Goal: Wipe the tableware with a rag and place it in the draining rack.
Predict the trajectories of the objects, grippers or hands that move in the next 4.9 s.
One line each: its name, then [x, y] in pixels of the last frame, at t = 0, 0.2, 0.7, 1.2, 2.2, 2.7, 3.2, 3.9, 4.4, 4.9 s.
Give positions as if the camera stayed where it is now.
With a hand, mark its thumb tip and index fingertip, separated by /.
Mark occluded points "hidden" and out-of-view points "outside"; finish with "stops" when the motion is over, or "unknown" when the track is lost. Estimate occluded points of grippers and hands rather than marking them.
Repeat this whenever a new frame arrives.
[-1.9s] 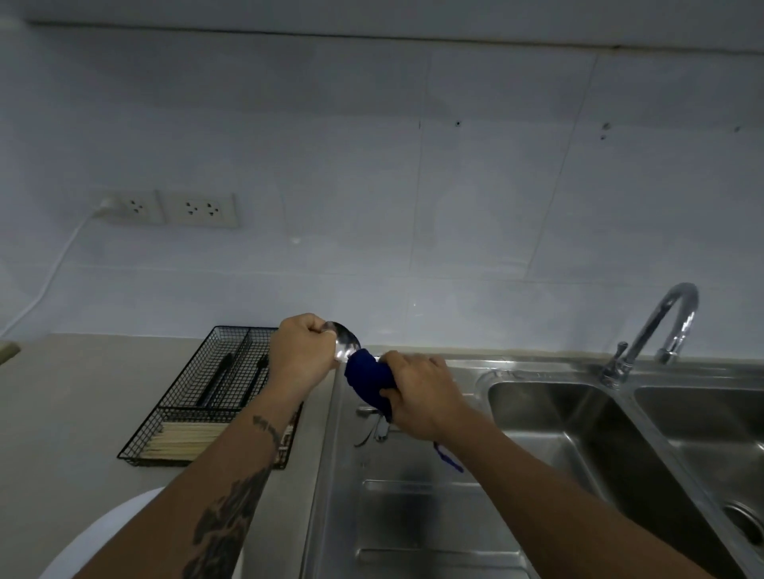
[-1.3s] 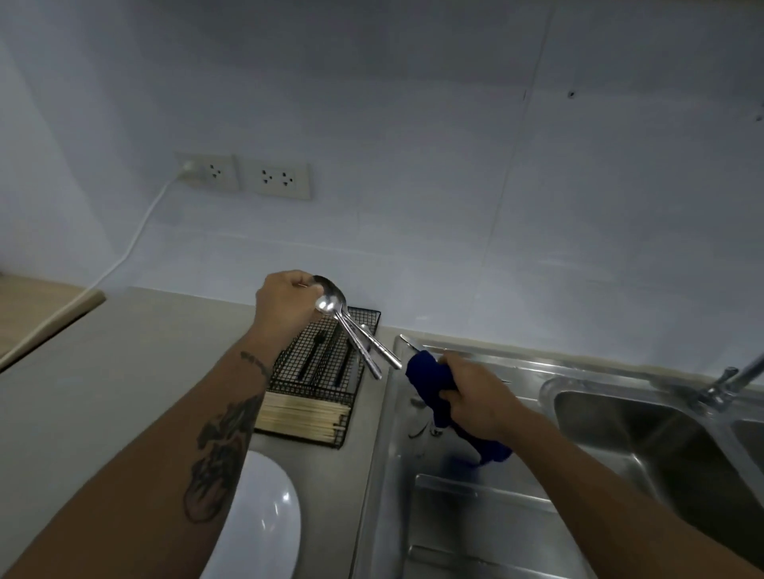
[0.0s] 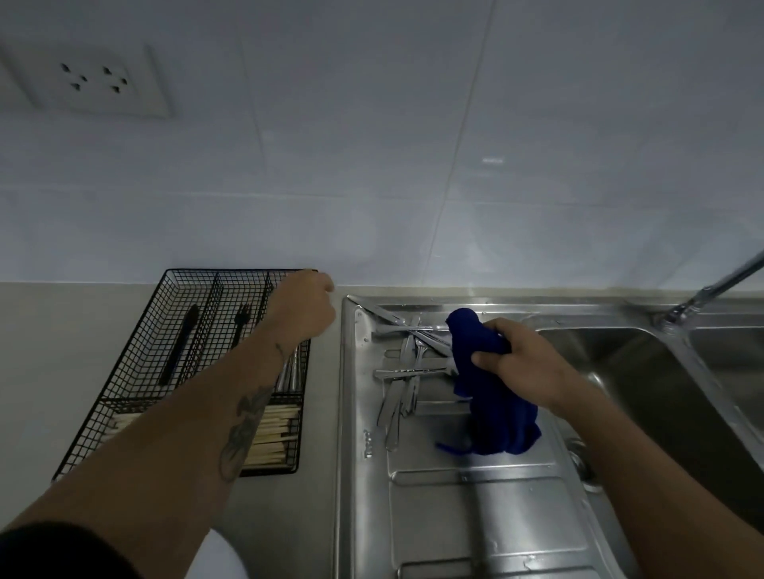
blue rag: [489, 394] [509, 398] [534, 415] [517, 368] [533, 317] [507, 374] [506, 391] [505, 366] [493, 367] [499, 426]
metal spoon: [418, 372] [418, 372] [475, 372] [535, 357] [581, 449] [567, 433] [557, 420] [581, 413] [544, 290] [464, 311]
left hand: [320, 298]/[330, 292] [378, 321]/[389, 327] [419, 375]/[423, 368] [450, 353]/[459, 357] [456, 358]/[468, 365] [466, 369]/[486, 372] [470, 359]/[485, 373] [463, 276]/[485, 278] [450, 251]/[461, 254] [386, 244]/[399, 243]
right hand: [474, 356]/[470, 342] [505, 368]/[490, 341] [522, 381]/[531, 362] [525, 346]/[537, 342] [538, 301]/[571, 270] [521, 316]/[515, 306] [495, 317]/[491, 310] [508, 322]/[504, 295] [499, 327]/[504, 261] [474, 368]/[476, 368]

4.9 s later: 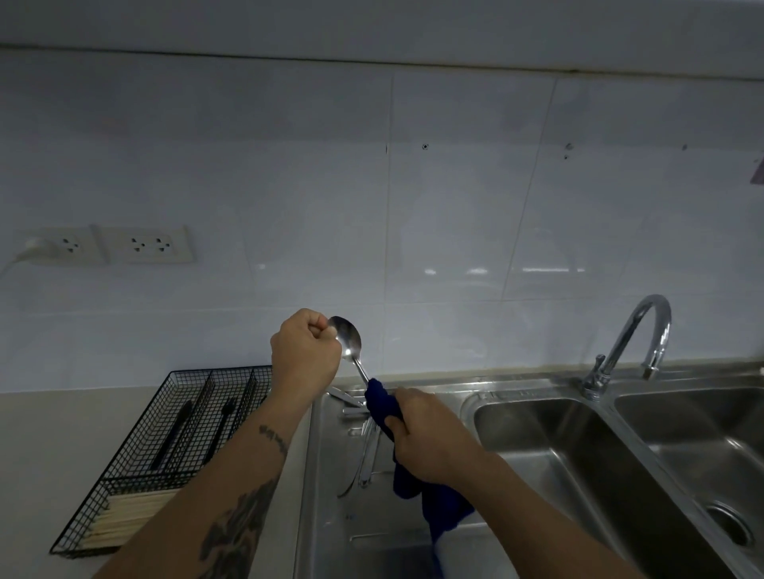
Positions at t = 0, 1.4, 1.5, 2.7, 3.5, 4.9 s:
blue rag: [412, 460] [361, 453] [364, 451] [448, 510] [438, 484] [417, 452]
metal spoon: [357, 362] [259, 410] [263, 416] [250, 425] stops
metal fork: hidden hidden hidden [374, 445] [375, 435] [432, 393]
left hand: [326, 331]/[332, 329] [245, 366]/[249, 368] [253, 373]/[258, 377] [368, 472]/[377, 461] [377, 461]/[370, 465] [401, 444]/[414, 453]
right hand: [390, 414]/[394, 416] [369, 450]/[344, 405] [370, 448]/[346, 403] [447, 480]/[431, 436] [431, 451]/[425, 413] [417, 399]/[435, 397]

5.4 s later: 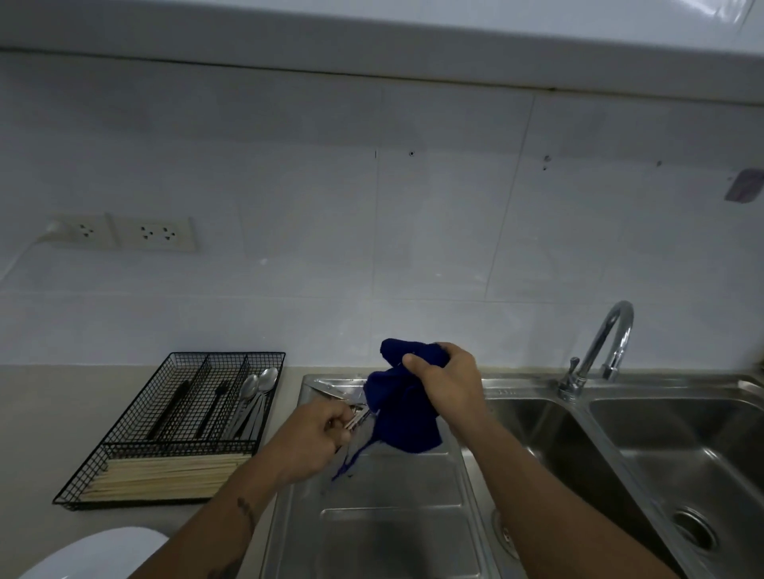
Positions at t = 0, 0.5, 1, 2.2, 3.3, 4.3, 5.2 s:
blue rag: [403, 400] [398, 417] [398, 424] [378, 458] [328, 432] [404, 445] [422, 450]
metal fork: [365, 412] [373, 415] [368, 425] [362, 387] [197, 391] [211, 408] [211, 408]
pair of metal forks: hidden hidden hidden hidden hidden [346, 433] [345, 415]
left hand: [344, 433]/[347, 440] [342, 447]/[347, 453] [343, 456]/[348, 462] [361, 376]/[358, 388] [205, 367]/[192, 379] [341, 421]/[340, 433] [333, 443]/[332, 449]
right hand: [404, 356]/[418, 349] [400, 380]/[409, 352] [396, 388]/[407, 369] [359, 419]/[362, 411] [309, 410]/[311, 387] [398, 418]/[392, 394] [413, 423]/[405, 399]

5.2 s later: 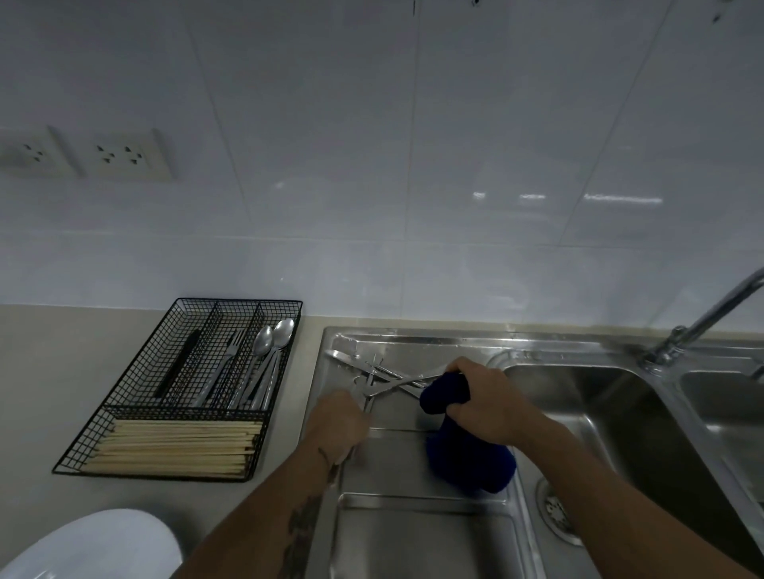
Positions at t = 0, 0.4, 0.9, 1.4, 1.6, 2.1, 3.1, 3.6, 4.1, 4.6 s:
blue rag: [463, 442] [462, 445] [461, 440] [426, 441] [400, 429] [392, 407] [372, 449] [407, 390] [429, 471] [405, 439]
pair of metal forks: [369, 384] [361, 383] [361, 390] [339, 423] [358, 391] [388, 366] [391, 381] [352, 427] [357, 447] [347, 429]
left hand: [356, 416]/[354, 425] [358, 417]/[352, 401] [375, 423]/[364, 426] [317, 422]/[313, 427] [346, 409]/[341, 423] [352, 401]/[369, 409] [330, 419]/[359, 418] [323, 432]/[330, 443] [324, 445]/[330, 463] [315, 425]/[326, 438]
right hand: [452, 407]/[444, 375] [453, 410]/[444, 379] [451, 408]/[446, 375] [428, 395]/[434, 385] [419, 389]/[413, 389] [401, 403]/[402, 364] [381, 401]/[382, 381] [410, 387]/[426, 340] [416, 432]/[413, 404] [395, 429]/[379, 385]

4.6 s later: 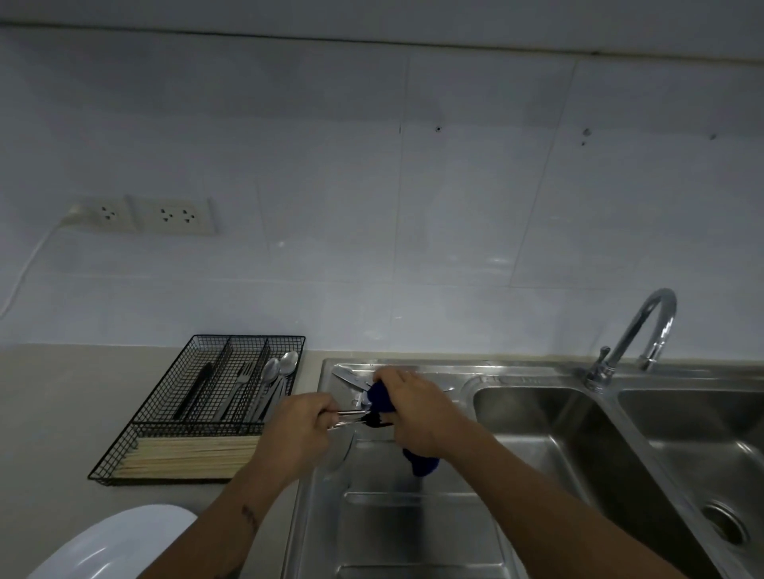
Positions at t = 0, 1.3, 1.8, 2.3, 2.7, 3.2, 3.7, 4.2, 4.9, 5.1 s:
blue rag: [400, 424] [358, 422] [359, 410] [360, 385] [337, 395] [318, 399] [331, 394] [339, 402] [417, 421] [431, 436]
pair of metal forks: [356, 417] [347, 380] [336, 388] [338, 390] [319, 363] [306, 382] [214, 386] [225, 370] [232, 392] [232, 392]
left hand: [330, 415]/[339, 424] [334, 415]/[342, 417] [330, 343]/[335, 347] [330, 339]/[330, 353] [312, 348]/[315, 359] [292, 358]/[295, 369] [207, 354]/[204, 356] [224, 329]/[228, 333] [311, 370]/[322, 372] [346, 401]/[351, 411]
right hand: [392, 417]/[379, 383] [343, 385]/[362, 364] [331, 379]/[346, 351] [351, 367]/[350, 340] [323, 394]/[328, 350] [308, 401]/[314, 361] [313, 380]/[321, 351] [320, 389]/[325, 368] [417, 409]/[413, 391] [437, 424]/[433, 408]

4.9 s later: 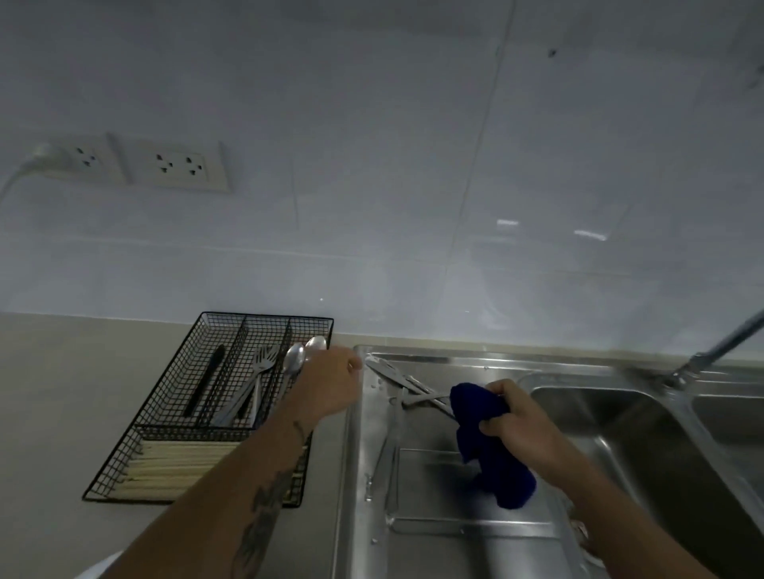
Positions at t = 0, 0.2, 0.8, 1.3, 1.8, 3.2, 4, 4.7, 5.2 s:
blue rag: [487, 444] [506, 466] [509, 464] [510, 451] [513, 460] [511, 464] [471, 444] [497, 443] [477, 450]
metal fork: [412, 387] [412, 387] [412, 387] [412, 387] [417, 396] [430, 405] [459, 381] [463, 352] [448, 369]
left hand: [351, 368]/[362, 370] [392, 408]/[398, 418] [422, 410]/[421, 411] [420, 390]/[426, 387] [409, 372]/[407, 355] [380, 379]/[407, 394] [433, 455]/[452, 455] [464, 330]/[453, 347] [449, 351]/[442, 372]
right hand: [486, 428]/[480, 405] [514, 450]/[508, 430] [519, 440]/[513, 423] [516, 427]/[514, 410] [522, 436]/[514, 419] [526, 434]/[508, 431] [467, 416]/[467, 385] [503, 429]/[484, 391] [478, 439]/[476, 416]

